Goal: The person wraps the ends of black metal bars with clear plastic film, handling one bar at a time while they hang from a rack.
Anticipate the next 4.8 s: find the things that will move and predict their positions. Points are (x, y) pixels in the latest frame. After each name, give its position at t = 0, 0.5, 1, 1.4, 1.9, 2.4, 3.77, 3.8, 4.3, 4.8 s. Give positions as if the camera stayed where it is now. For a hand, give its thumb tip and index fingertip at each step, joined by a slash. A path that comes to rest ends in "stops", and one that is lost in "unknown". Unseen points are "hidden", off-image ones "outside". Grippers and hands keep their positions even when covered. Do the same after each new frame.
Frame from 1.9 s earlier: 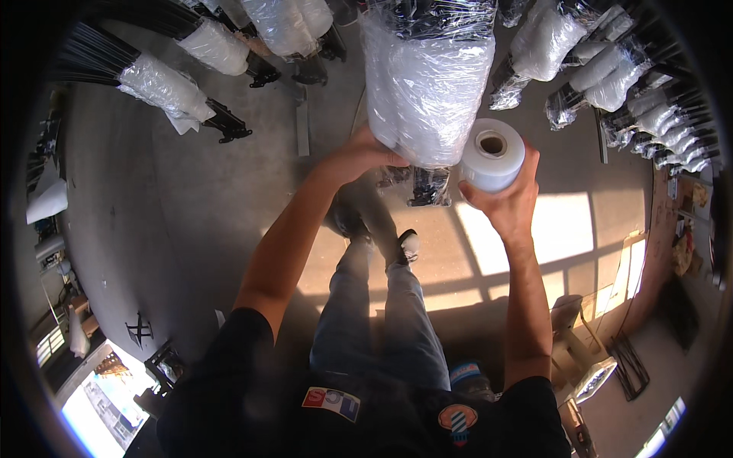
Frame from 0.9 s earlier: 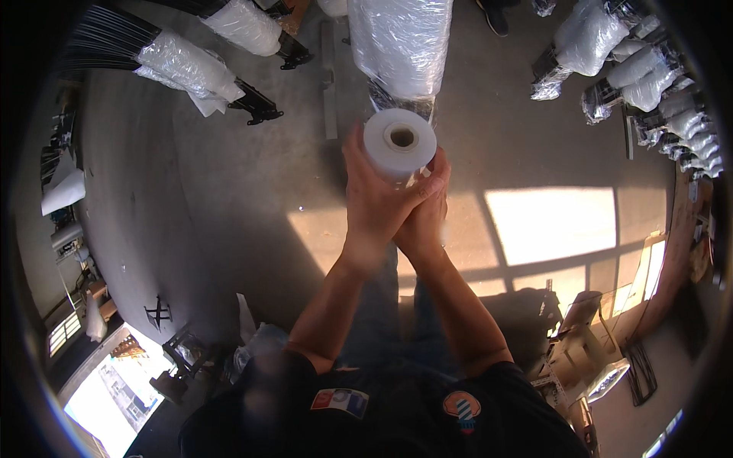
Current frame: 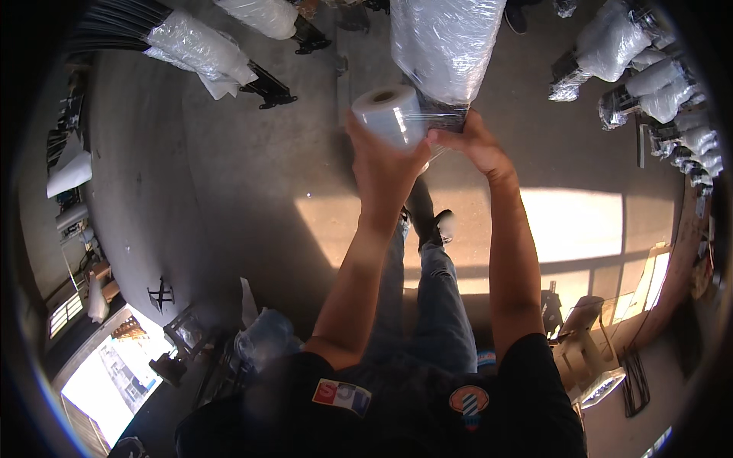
roll of clear plastic film: (389, 119) (394, 119) (402, 136) (407, 189) (384, 245) (353, 239) (199, 228) (196, 218) (179, 134) outside
bundle of black metal bars with wrapped end: (444, 46) (442, 51) (443, 48) (450, 49) (465, 37) (476, 34) outside stops
left hand: (430, 138)/(364, 104) (427, 138)/(375, 104) (426, 143)/(377, 113) (393, 191)/(413, 173) (342, 251)/(387, 217) (325, 238)/(360, 220) (173, 254)/(202, 172) (167, 250)/(199, 168) (131, 158)/(188, 96) outside
right hand: (428, 134)/(429, 108) (431, 131)/(436, 109) (423, 104)/(445, 100) (430, 118)/(447, 111) (446, 104)/(457, 96) (456, 113)/(467, 99) unknown

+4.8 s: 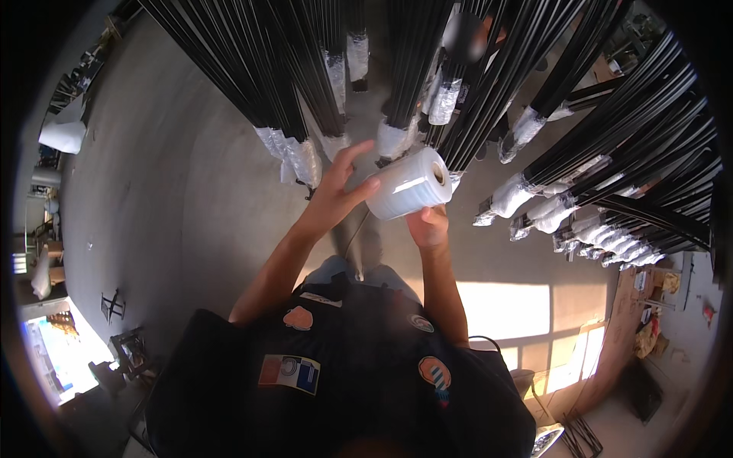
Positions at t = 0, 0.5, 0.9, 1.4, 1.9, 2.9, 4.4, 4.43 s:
roll of clear plastic film: (409, 184) (394, 176) (381, 188) (374, 193) (388, 194) (409, 213) (357, 164) (359, 159)
bundle of black metal bars with wrapped end: (293, 137) (293, 137) (293, 137) (293, 137) (293, 137) (293, 137) (319, 117) (321, 118)
left hand: (379, 184)/(374, 150) (385, 144)/(382, 144) (368, 146)/(364, 149) (353, 176)/(347, 173) (361, 200)/(365, 187) (345, 207)/(346, 213) (309, 152)/(312, 153) (310, 154)/(313, 154)
right hand: (421, 212)/(417, 164) (412, 191)/(401, 156) (407, 188)/(383, 173) (406, 189)/(373, 176) (423, 194)/(386, 176) (442, 215)/(403, 181) (364, 168)/(365, 125) (367, 166)/(368, 119)

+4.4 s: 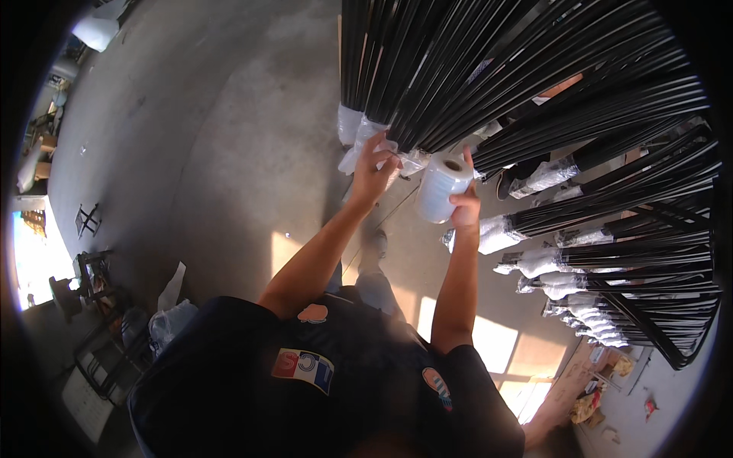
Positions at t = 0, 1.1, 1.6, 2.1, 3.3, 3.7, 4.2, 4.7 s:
roll of clear plastic film: (443, 188) (449, 238) (446, 240) (439, 251) (444, 232) (481, 218) hidden hidden
bundle of black metal bars with wrapped end: (421, 128) (430, 171) (421, 164) (435, 159) (435, 166) (442, 181) (455, 195) (444, 190)
left hand: (396, 160)/(398, 161) (401, 211)/(405, 203) (388, 206)/(394, 187) (409, 195)/(410, 178) (418, 177)/(423, 181) (417, 168)/(415, 176) (440, 178)/(435, 190) (423, 172)/(423, 182)
right hand: (455, 201)/(463, 150) (467, 245)/(447, 195) (458, 249)/(443, 197) (452, 262)/(436, 202) (429, 238)/(483, 216) (464, 218)/(509, 199) (501, 162)/(494, 148) (478, 201)/(478, 158)

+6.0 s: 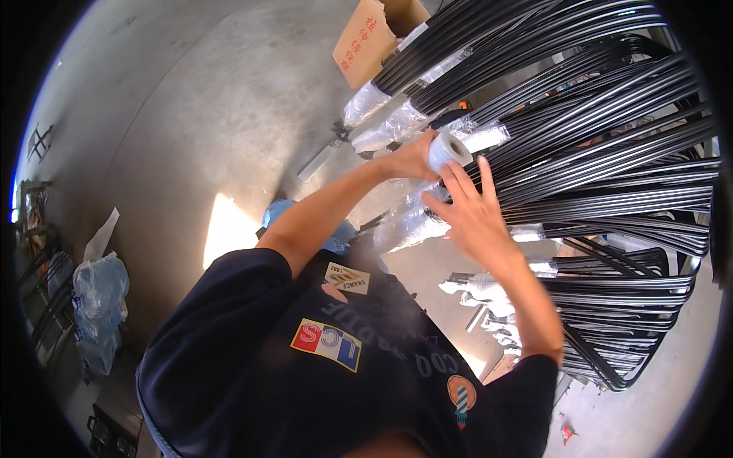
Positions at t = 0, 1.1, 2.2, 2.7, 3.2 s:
roll of clear plastic film: (449, 155) (452, 239) (456, 245) (448, 244) (444, 217)
bundle of black metal bars with wrapped end: (498, 183) (480, 198) (509, 182) (505, 173) (484, 165)
left hand: (439, 179)/(441, 140) (439, 264)/(453, 212) (478, 195)/(491, 202) (470, 188)/(480, 196) (473, 192)/(458, 140)
right hand: (447, 225)/(434, 199) (456, 170)/(452, 160) (448, 247)/(485, 233) (467, 242)/(474, 224) (457, 218)/(475, 207)

